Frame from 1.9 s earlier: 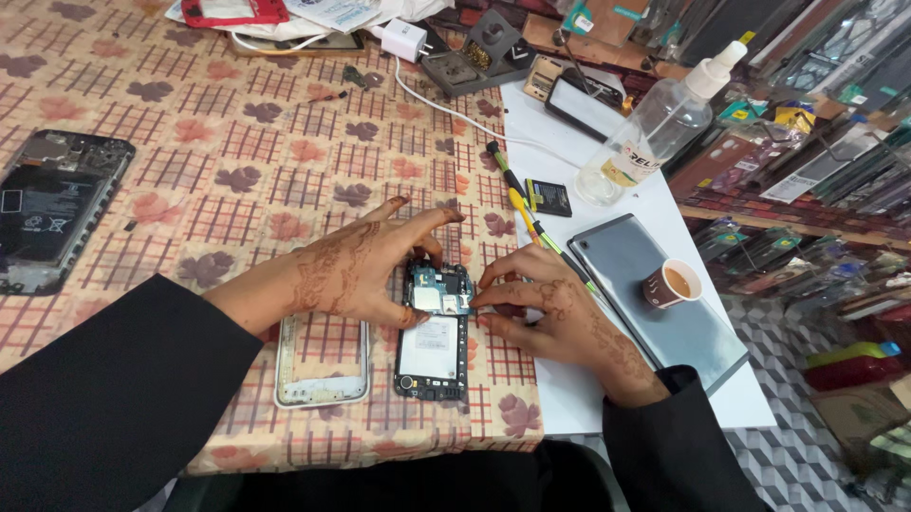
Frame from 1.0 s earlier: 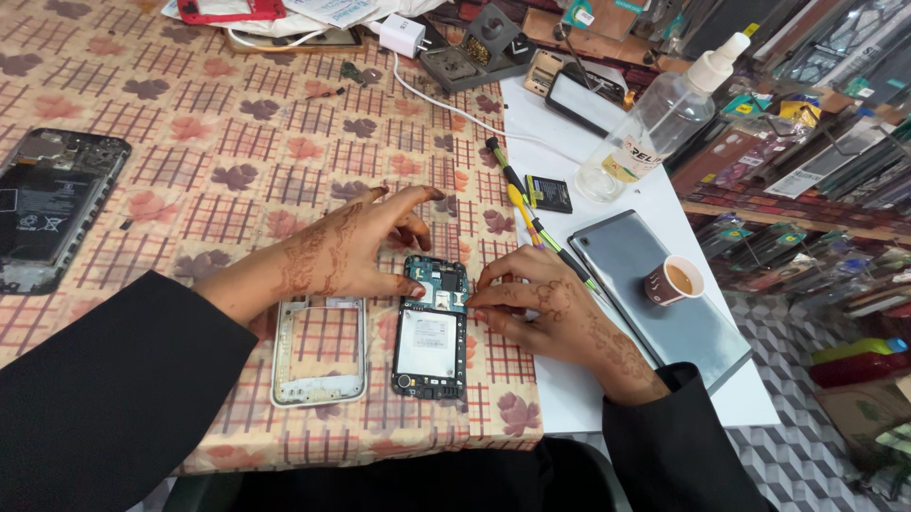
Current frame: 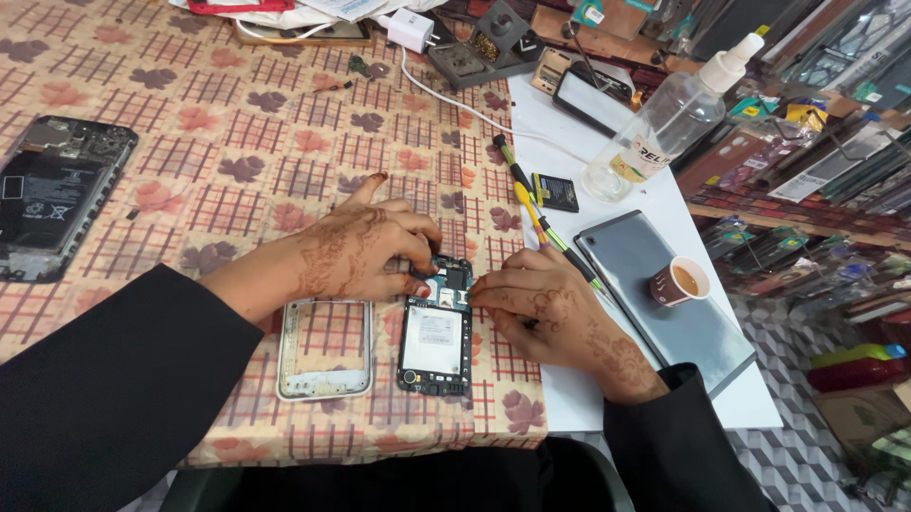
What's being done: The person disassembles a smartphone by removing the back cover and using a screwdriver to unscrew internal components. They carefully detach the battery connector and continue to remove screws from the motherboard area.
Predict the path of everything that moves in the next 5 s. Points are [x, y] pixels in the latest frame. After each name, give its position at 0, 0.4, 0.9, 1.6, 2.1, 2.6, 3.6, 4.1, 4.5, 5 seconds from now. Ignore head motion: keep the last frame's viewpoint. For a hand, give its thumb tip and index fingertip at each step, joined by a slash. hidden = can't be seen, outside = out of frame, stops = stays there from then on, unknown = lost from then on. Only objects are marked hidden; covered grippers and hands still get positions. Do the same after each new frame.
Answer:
small opened phone with blue circuit board: [437, 326] [436, 324] [430, 313] [420, 299] stops
white phone back frame: [326, 341] [326, 341] [326, 341] [326, 341] [313, 316] [338, 326] [350, 340] stops
teal L-shaped flex cable board: hidden [545, 314] [536, 324] [535, 314] [530, 320] [501, 318] [457, 346] stops
left hand: [416, 297]/[423, 279] [421, 298]/[421, 280] [417, 306]/[433, 260] [344, 228]/[333, 212] [324, 253]/[307, 231] [347, 266]/[330, 235] [425, 361]/[419, 308] stops
right hand: [491, 318]/[473, 303] [575, 267]/[545, 269] [550, 334]/[519, 257] [541, 336]/[520, 254] [539, 337]/[540, 284] [532, 275]/[536, 264] [483, 287]/[471, 275] [480, 287]/[469, 276] [464, 313]/[458, 282] [464, 328]/[458, 294]

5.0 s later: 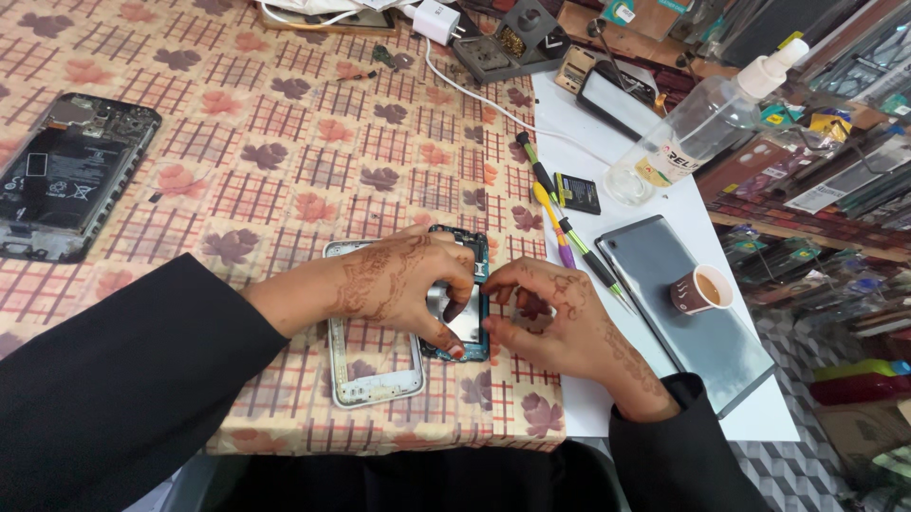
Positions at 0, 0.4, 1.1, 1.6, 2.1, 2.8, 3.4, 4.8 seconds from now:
white phone back frame: [376, 336] [376, 336] [376, 336] [373, 321] [376, 313] [446, 290] [455, 293] [461, 289]
left hand: [452, 364]/[442, 312] [450, 364]/[445, 310] [443, 358]/[444, 310] [338, 267]/[295, 224] [373, 234]/[366, 230] [455, 226]/[454, 214] [428, 285]/[440, 217] [435, 283]/[453, 216]
right hand: [490, 329]/[486, 294] [510, 305]/[494, 294] [477, 341]/[482, 322] [467, 385]/[477, 318] [463, 394]/[476, 315] [528, 318]/[496, 267] [544, 275]/[506, 262] [479, 285]/[491, 222]

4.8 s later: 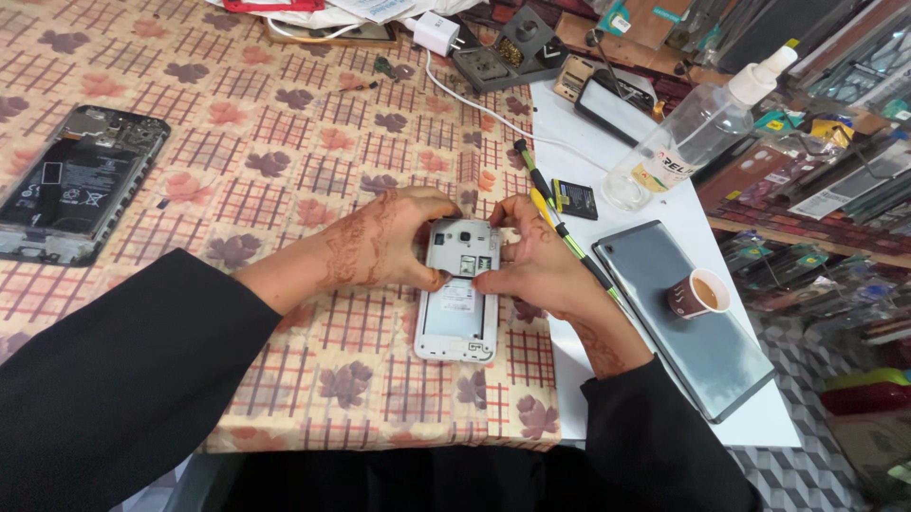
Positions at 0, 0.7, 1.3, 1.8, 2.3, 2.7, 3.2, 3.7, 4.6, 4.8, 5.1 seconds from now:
small opened phone with blue circuit board: [458, 297] [468, 287] [492, 196] [495, 219] [496, 222] [496, 171] [629, 249] [622, 251] [641, 259] stops
white phone back frame: [460, 290] [470, 281] [498, 195] [503, 218] [504, 221] [503, 169] [633, 250] [630, 252] [653, 260] stops
left hand: [434, 285]/[452, 219] [462, 257]/[468, 243] [445, 213]/[449, 200] [443, 233]/[449, 215] [448, 216]/[455, 204] [454, 169]/[458, 166] [630, 241]/[616, 238] [588, 249]/[578, 224] [583, 256]/[617, 201] [553, 265]/[587, 263] [556, 276]/[601, 260]
right hand: [478, 287]/[490, 225] [494, 228]/[481, 223] [577, 181]/[564, 179] [559, 205]/[569, 203] [574, 190]/[572, 184] [594, 234]/[594, 219] [456, 373]/[476, 360] [456, 348]/[469, 339] [463, 314]/[470, 315] stops

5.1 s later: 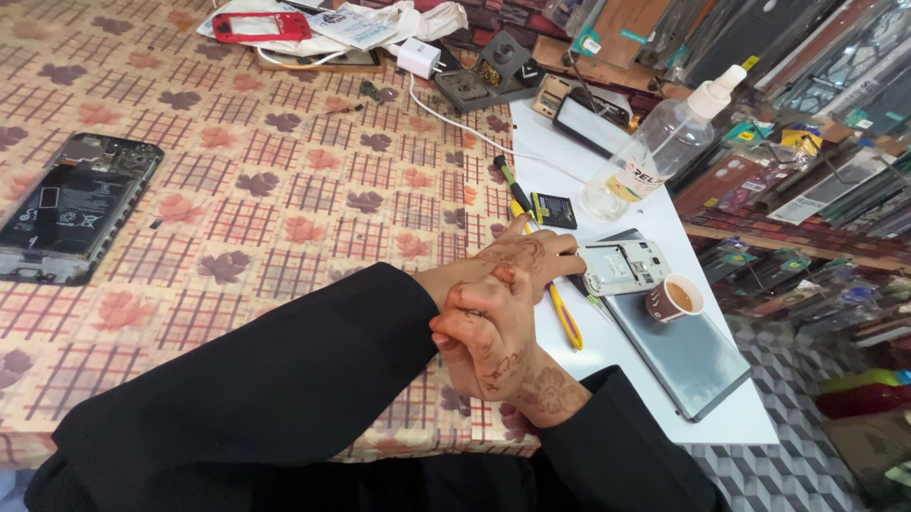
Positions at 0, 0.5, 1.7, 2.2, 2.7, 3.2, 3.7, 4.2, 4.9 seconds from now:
large black opened smartphone: [75, 208] [75, 208] [92, 186] [104, 200] [329, 212] [425, 297] [428, 294] [427, 296] [427, 310]
green and black precision screwdriver: [534, 285] [534, 285] [534, 285] [534, 285] [534, 285] [525, 246] [564, 195] [506, 204] [502, 207]
left hand: [538, 287]/[580, 271] [541, 285]/[585, 274] [72, 171]/[51, 113] [99, 173]/[112, 133] [320, 139]/[333, 108] [433, 290]/[434, 227] [419, 341]/[434, 244] [411, 347]/[418, 261] [374, 271]/[390, 232]
right hand: [436, 327]/[440, 325] [433, 323]/[432, 323] [501, 272]/[491, 295] [421, 283]/[437, 281] [534, 235]/[548, 237] [556, 268]/[564, 242] [581, 239]/[667, 204] [530, 260]/[575, 213] [530, 256]/[566, 189]

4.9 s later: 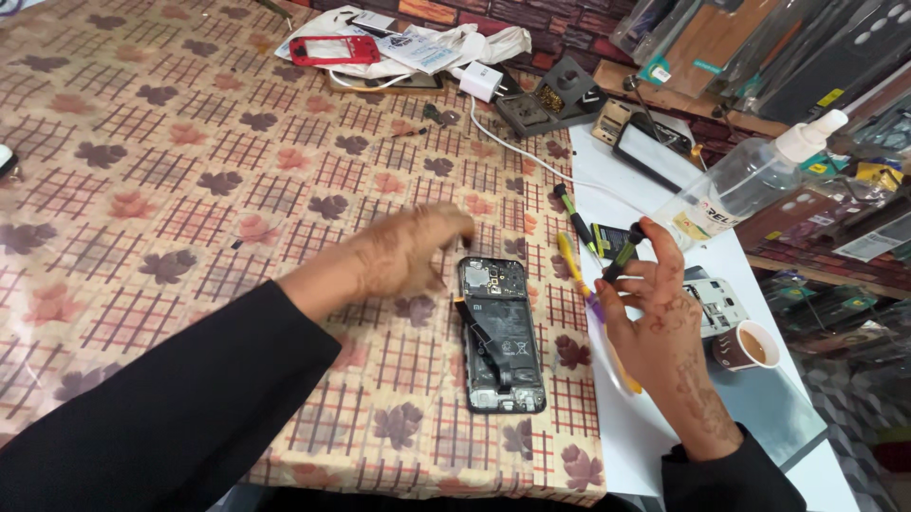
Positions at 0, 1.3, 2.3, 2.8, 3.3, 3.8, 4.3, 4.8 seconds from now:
green and black precision screwdriver: [622, 256] [482, 267] [582, 242] [597, 247] [611, 239] [598, 243] [591, 244] [589, 243]
left hand: [442, 293]/[459, 254] [408, 264]/[415, 254] [483, 327]/[475, 256] [483, 327]/[485, 262] [479, 320]/[496, 271] [479, 322]/[491, 265] stops
right hand: [606, 288]/[652, 222] [469, 268]/[523, 246] [554, 240]/[626, 207] [557, 247]/[628, 209] [564, 244]/[633, 203] [551, 249]/[618, 206] [548, 251]/[611, 207] [548, 252]/[610, 207]

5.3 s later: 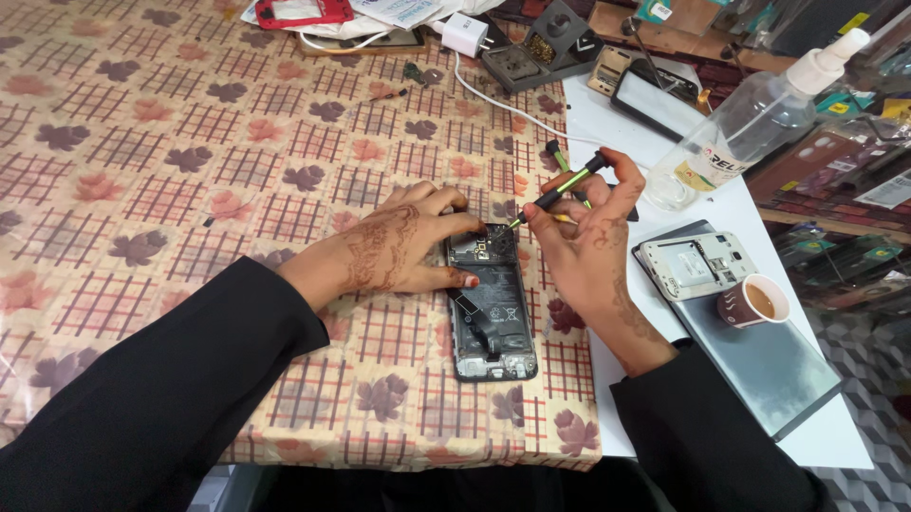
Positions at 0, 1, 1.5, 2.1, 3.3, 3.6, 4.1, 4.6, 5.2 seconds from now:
green and black precision screwdriver: [564, 186] [541, 189] [533, 192] [521, 189] [530, 209] [527, 198] [539, 206] [529, 202] [524, 201]
left hand: [466, 290]/[475, 228] [470, 288]/[464, 220] [469, 290]/[465, 222] [467, 291]/[477, 232] [404, 233]/[413, 225] [411, 237]/[421, 227] [406, 225]/[417, 214] [384, 200]/[392, 193] [367, 218]/[381, 212]
right hand: [533, 212]/[601, 154] [530, 211]/[579, 173] [513, 215]/[565, 172] [506, 207]/[553, 170] [505, 228]/[559, 192] [505, 225]/[556, 179] [524, 214]/[573, 187] [517, 215]/[559, 177] [514, 212]/[554, 175]

